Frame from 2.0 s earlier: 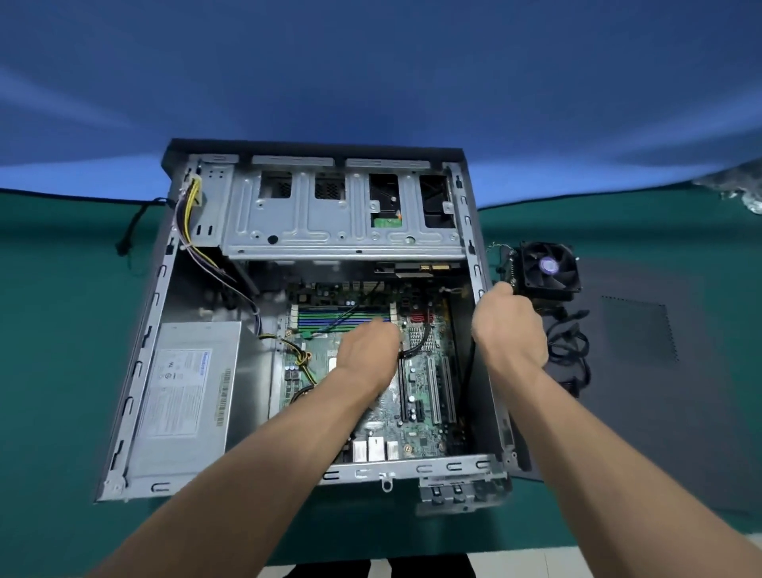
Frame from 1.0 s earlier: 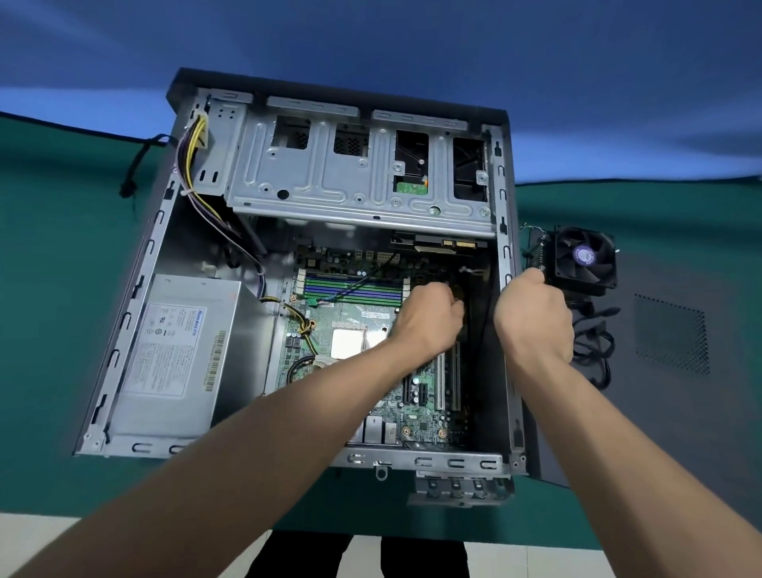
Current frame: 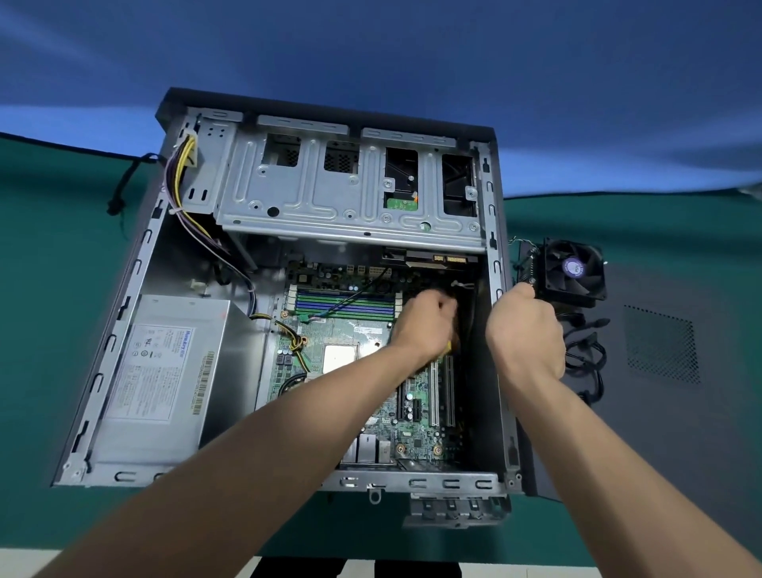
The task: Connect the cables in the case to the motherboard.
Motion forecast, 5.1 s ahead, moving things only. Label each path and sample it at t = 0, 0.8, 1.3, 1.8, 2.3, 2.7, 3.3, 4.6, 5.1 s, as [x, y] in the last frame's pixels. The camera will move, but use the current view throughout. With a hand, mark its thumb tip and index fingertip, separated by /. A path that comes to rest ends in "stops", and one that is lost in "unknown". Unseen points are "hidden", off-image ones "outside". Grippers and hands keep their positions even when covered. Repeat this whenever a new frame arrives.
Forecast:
thick black cable with yellow connector: [454, 334] [463, 314] [462, 320] [457, 309] [457, 300] stops
left hand: [448, 299]/[453, 320] [458, 309]/[461, 306] [449, 310]/[452, 328] [446, 301]/[439, 291] [456, 301]/[447, 297] [455, 300]/[449, 304] [456, 300]/[450, 303] [453, 302]/[444, 310] [453, 304]/[451, 308]

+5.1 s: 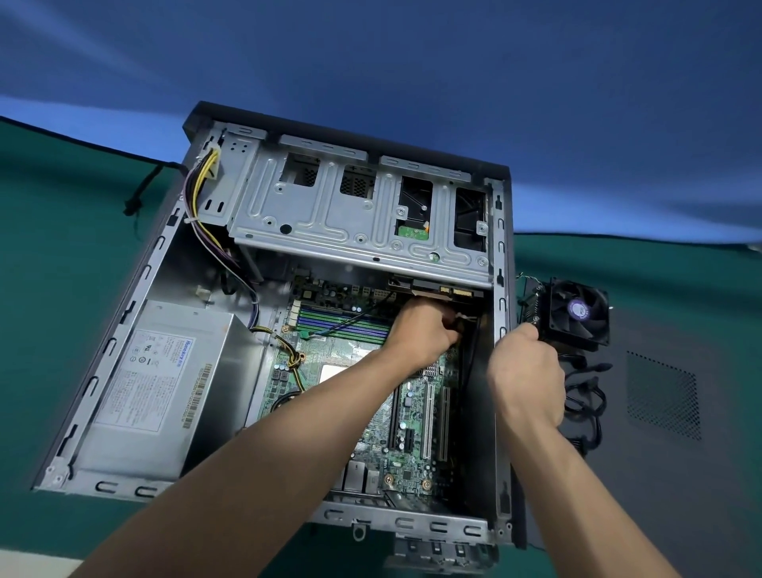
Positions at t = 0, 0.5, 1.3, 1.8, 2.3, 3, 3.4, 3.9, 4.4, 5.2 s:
thin black cable with green connector: [345, 324] [345, 324] [345, 324] [366, 309] [368, 338] [356, 337] [359, 330] [341, 318] [305, 309] [307, 295]
left hand: [455, 334]/[453, 339] [456, 336]/[448, 347] [447, 341]/[442, 355] [369, 319]/[358, 293] [364, 339]/[375, 354] [340, 334]/[368, 348] [327, 328]/[358, 318] [345, 330]/[352, 320] [303, 306]/[301, 306] [274, 317]/[277, 322]
right hand: [539, 348]/[525, 349] [539, 341]/[521, 350] [536, 342]/[501, 357] [535, 334]/[503, 343] [534, 320]/[537, 323] [365, 336]/[356, 313] [365, 338]/[363, 331] [341, 328]/[339, 317] [307, 310]/[312, 298] [312, 288]/[313, 287]

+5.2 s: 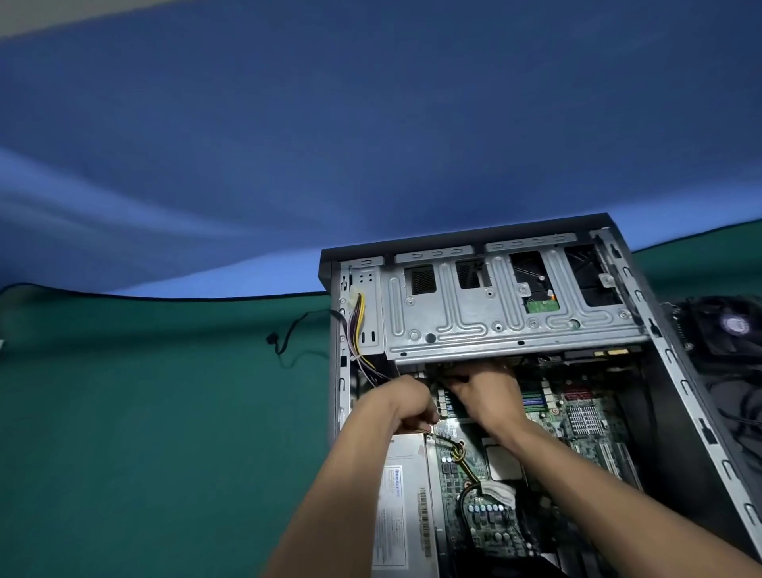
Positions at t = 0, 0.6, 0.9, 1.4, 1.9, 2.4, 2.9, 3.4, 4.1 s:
right hand: [449, 374]/[446, 371] [444, 376]/[446, 379] [438, 374]/[436, 367] [438, 372]/[430, 367] [451, 371]/[447, 372] [444, 373]/[441, 373] [439, 374]/[432, 370] [440, 374]/[429, 367] [440, 377]/[435, 375]

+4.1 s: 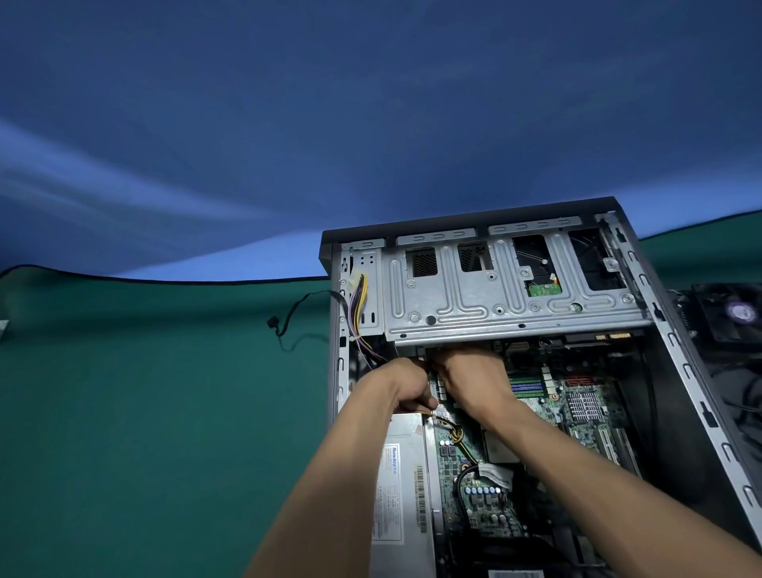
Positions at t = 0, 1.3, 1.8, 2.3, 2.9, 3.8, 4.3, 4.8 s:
multicolored power cable with white connector: [357, 334] [357, 334] [358, 337] [395, 361] [517, 416] [551, 408] [490, 376] [489, 367]
black power cable with black connector: [301, 299] [301, 299] [301, 299] [331, 343] [356, 277] [516, 390] [564, 379] [507, 333]
left hand: [430, 402]/[432, 405] [415, 368]/[422, 370] [344, 364]/[344, 370] [333, 376]/[340, 352] [407, 287]/[453, 312] [549, 412]/[555, 393] [529, 406]/[557, 387] [525, 360]/[541, 392]
right hand: [440, 362]/[435, 360] [432, 365]/[427, 366] [384, 385]/[379, 337] [362, 388]/[386, 410] [546, 372]/[539, 378] [582, 373]/[553, 377] [559, 400]/[566, 417] [539, 430]/[532, 437]

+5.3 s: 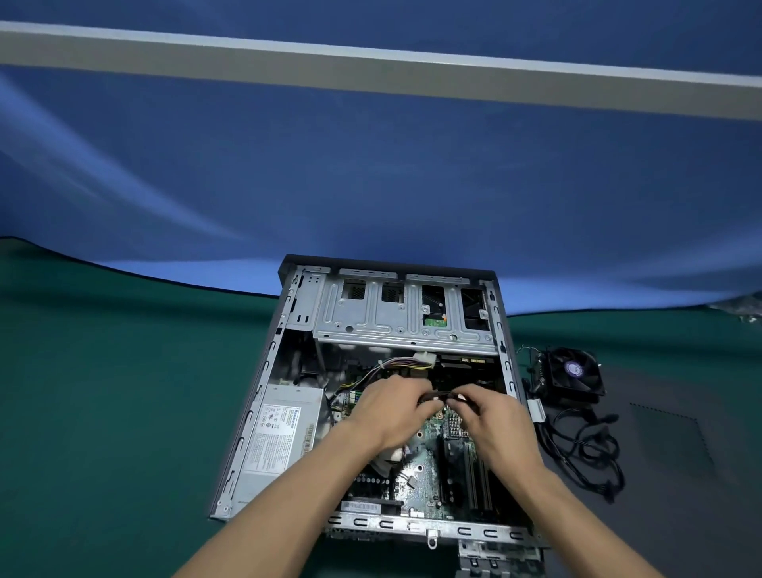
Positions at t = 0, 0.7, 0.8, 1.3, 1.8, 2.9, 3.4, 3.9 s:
black power cable with black connector: [443, 396] [454, 394] [458, 399] [391, 421] [380, 419] [424, 394] stops
left hand: [443, 396]/[431, 403] [457, 400]/[458, 403] [460, 403]/[460, 406] [458, 386]/[456, 389] [465, 384]/[455, 397] [459, 392]/[466, 402] [463, 384]/[465, 386] [463, 384]/[464, 389]
right hand: [448, 397]/[445, 396] [456, 397]/[453, 398] [458, 402]/[460, 396] [535, 363]/[527, 377] [537, 367]/[524, 385] [537, 370]/[517, 391] stops

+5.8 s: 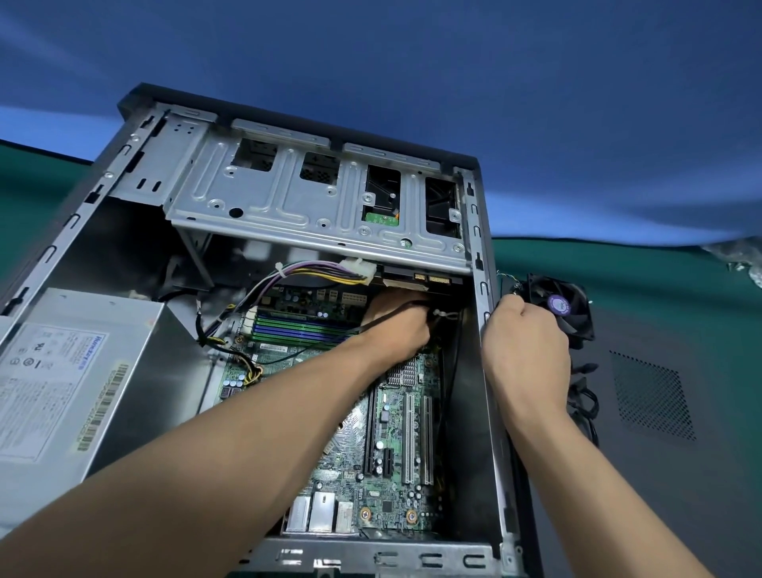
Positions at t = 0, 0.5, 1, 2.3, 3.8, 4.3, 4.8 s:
left hand: [418, 311]/[419, 317] [401, 343]/[401, 352] [414, 318]/[415, 327] [409, 321]/[412, 332] [415, 317]/[420, 333] [414, 310]/[421, 325] [415, 310]/[418, 321]

